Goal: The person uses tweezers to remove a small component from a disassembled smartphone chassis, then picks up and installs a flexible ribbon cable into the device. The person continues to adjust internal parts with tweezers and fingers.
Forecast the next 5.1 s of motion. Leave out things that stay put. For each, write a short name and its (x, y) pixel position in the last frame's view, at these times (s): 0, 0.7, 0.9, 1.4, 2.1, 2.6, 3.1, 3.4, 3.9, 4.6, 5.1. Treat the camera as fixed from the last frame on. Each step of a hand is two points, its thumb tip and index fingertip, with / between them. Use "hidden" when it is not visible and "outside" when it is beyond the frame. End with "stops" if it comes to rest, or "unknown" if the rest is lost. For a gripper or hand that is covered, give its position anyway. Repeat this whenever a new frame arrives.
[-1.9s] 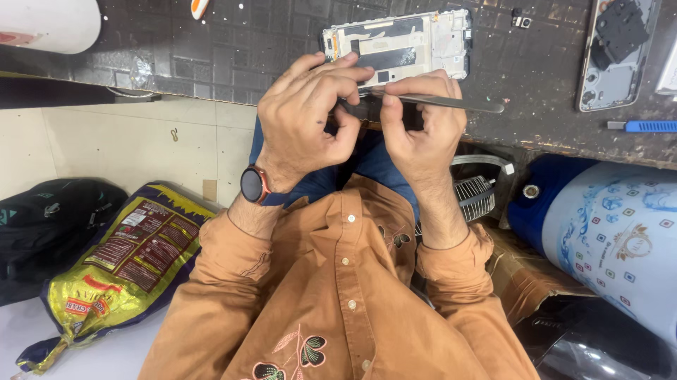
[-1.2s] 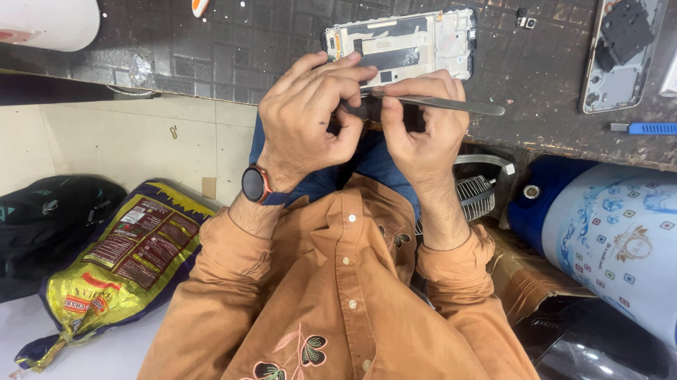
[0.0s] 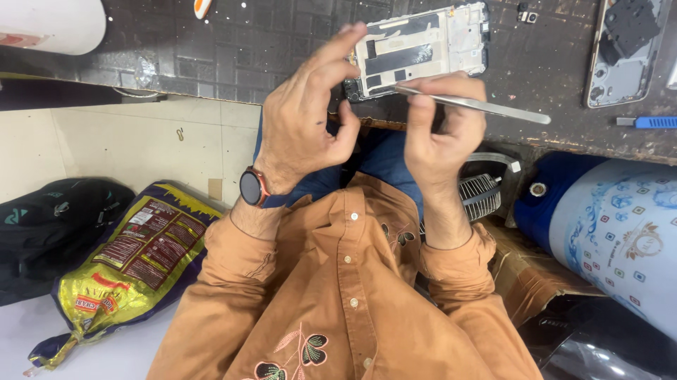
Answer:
metal tweezers: (472, 103) (466, 77) (455, 77) (447, 80) (439, 91) (435, 86) (434, 89) (434, 88) (453, 83) (445, 85) (444, 85)
left hand: (340, 100)/(347, 68) (355, 95)/(346, 38) (356, 94)/(347, 41) (355, 92)/(348, 44) (350, 90)/(349, 43) (344, 79)/(348, 45) (343, 77)/(350, 45) (345, 79)/(350, 46) (344, 82)/(348, 44) (342, 88)/(354, 66) (347, 94)/(357, 82)
right hand: (420, 91)/(429, 86) (406, 77)/(415, 66) (400, 79)/(409, 70) (395, 80)/(405, 70) (388, 85)/(395, 79) (386, 84)/(389, 77) (381, 86)/(386, 80) (380, 85)/(385, 79) (391, 72)/(405, 65) (383, 77)/(401, 72) (385, 78)/(400, 72)

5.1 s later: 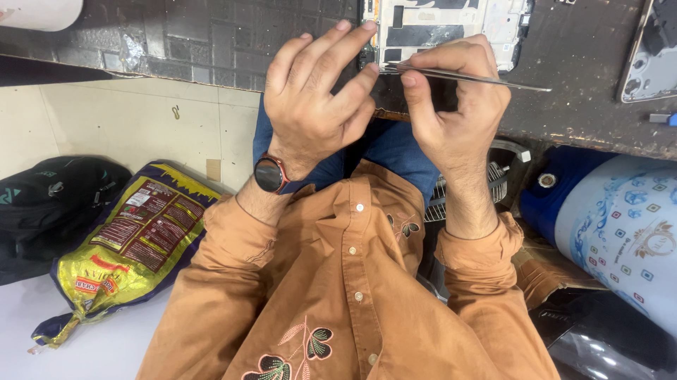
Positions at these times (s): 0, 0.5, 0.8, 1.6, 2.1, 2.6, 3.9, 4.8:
metal tweezers: (465, 77) (465, 77) (464, 78) (459, 80) (448, 100) (472, 91) (564, 78) (568, 82)
left hand: (359, 83)/(371, 71) (354, 81)/(364, 69) (351, 81)/(360, 68) (354, 84)/(365, 69) (348, 85)/(364, 67) (348, 81)/(360, 67) (423, 115)/(463, 75) (426, 109)/(471, 69)
right hand: (402, 67)/(417, 61) (404, 67)/(420, 64) (405, 67)/(421, 66) (401, 73)/(412, 69) (392, 81)/(404, 81) (409, 69)/(427, 67) (519, 64)/(550, 61) (517, 64)/(545, 64)

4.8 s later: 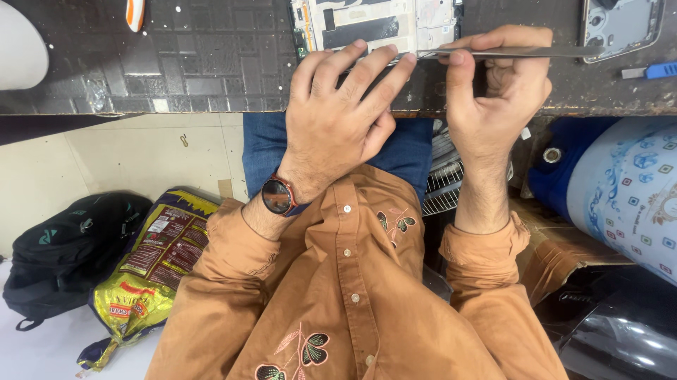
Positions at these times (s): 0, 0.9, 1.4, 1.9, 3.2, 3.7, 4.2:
metal tweezers: (512, 52) (518, 58) (533, 54) (516, 53) (505, 60) (504, 62) (496, 64)
left hand: (379, 103)/(410, 56) (381, 106)/(411, 61) (383, 97)/(405, 60) (385, 90)/(404, 61) (388, 89)/(391, 64) (386, 89)/(389, 63) (385, 88)/(387, 60)
right hand: (458, 42)/(484, 38) (462, 47)/(491, 40) (481, 43)/(509, 39) (462, 45)/(493, 39) (446, 54)/(476, 46) (442, 55)/(473, 46) (436, 54)/(468, 48)

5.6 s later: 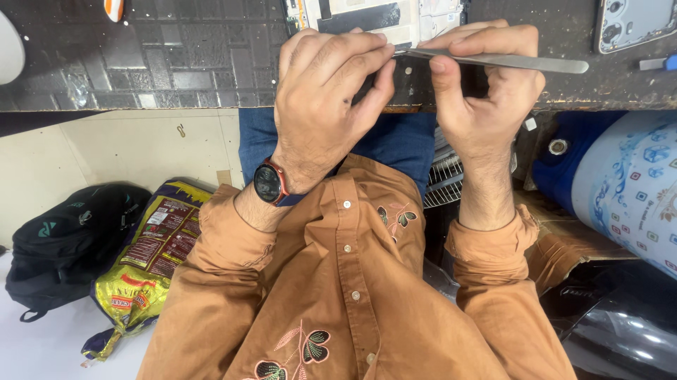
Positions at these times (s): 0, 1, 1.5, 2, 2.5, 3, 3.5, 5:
metal tweezers: (495, 60) (532, 57) (493, 67) (486, 76) (500, 81) (426, 111) (429, 102) (492, 77)
white smartphone chassis: (376, 15) (377, 12) (377, 12) (378, 12) (379, 12) (384, 14) (384, 13) (401, 16)
left hand: (391, 63)/(387, 49) (391, 59)/(388, 54) (383, 62)/(391, 48) (384, 61)/(392, 47) (387, 60)/(389, 47) (379, 65)/(391, 53) (378, 69)/(394, 53) (380, 61)/(411, 47)
right hand: (428, 52)/(465, 42) (465, 48)/(499, 37) (433, 53)/(456, 49) (430, 58)/(453, 57) (440, 55)/(465, 54) (446, 79)/(415, 54) (459, 85)/(430, 46) (442, 61)/(461, 55)

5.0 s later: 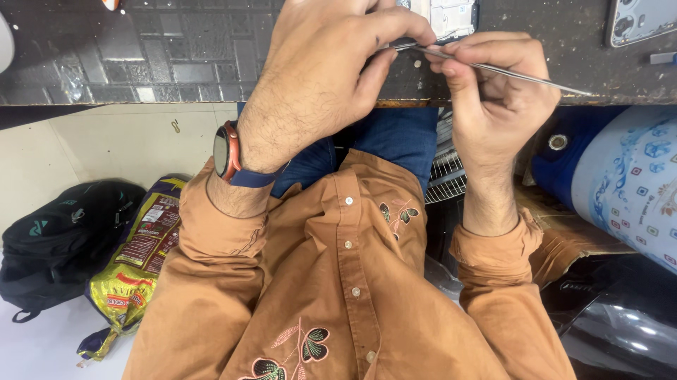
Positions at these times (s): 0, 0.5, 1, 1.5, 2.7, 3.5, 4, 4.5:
metal tweezers: (499, 71) (502, 63) (507, 64) (510, 63) (510, 69) (508, 70) (518, 67) (523, 69)
white smartphone chassis: (407, 8) (412, 7) (417, 11) (420, 12) (425, 15) (423, 16) (426, 18) (428, 18)
left hand: (385, 54)/(417, 40) (388, 53)/(415, 33) (400, 45)/(410, 35) (397, 41)/(409, 32) (399, 45)/(412, 33) (398, 41)/(408, 31) (406, 41)/(407, 34) (399, 45)/(409, 35)
right hand: (448, 55)/(467, 48) (444, 45)/(463, 43) (451, 44)/(472, 41) (456, 42)/(476, 40) (453, 44)/(475, 42) (453, 46)/(475, 45) (462, 40)/(483, 41) (468, 41)/(488, 42)

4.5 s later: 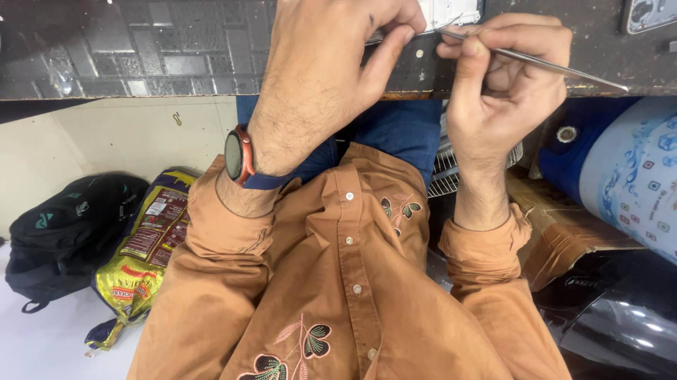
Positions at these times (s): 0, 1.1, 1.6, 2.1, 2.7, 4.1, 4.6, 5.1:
metal tweezers: (529, 59) (511, 66) (505, 64) (500, 69) (500, 69) (499, 57) (499, 51) (513, 56)
left hand: (399, 34)/(409, 24) (396, 28)/(409, 21) (393, 29)/(399, 23) (391, 29)/(398, 28) (397, 31)/(403, 23) (385, 27)/(397, 21) (383, 27)/(400, 16) (385, 25)/(398, 10)
right hand: (471, 30)/(492, 30) (453, 38)/(477, 38) (446, 35)/(468, 33) (446, 41)/(468, 39) (445, 38)/(466, 39) (434, 31)/(455, 28) (431, 30)/(456, 26) (451, 29)/(474, 27)

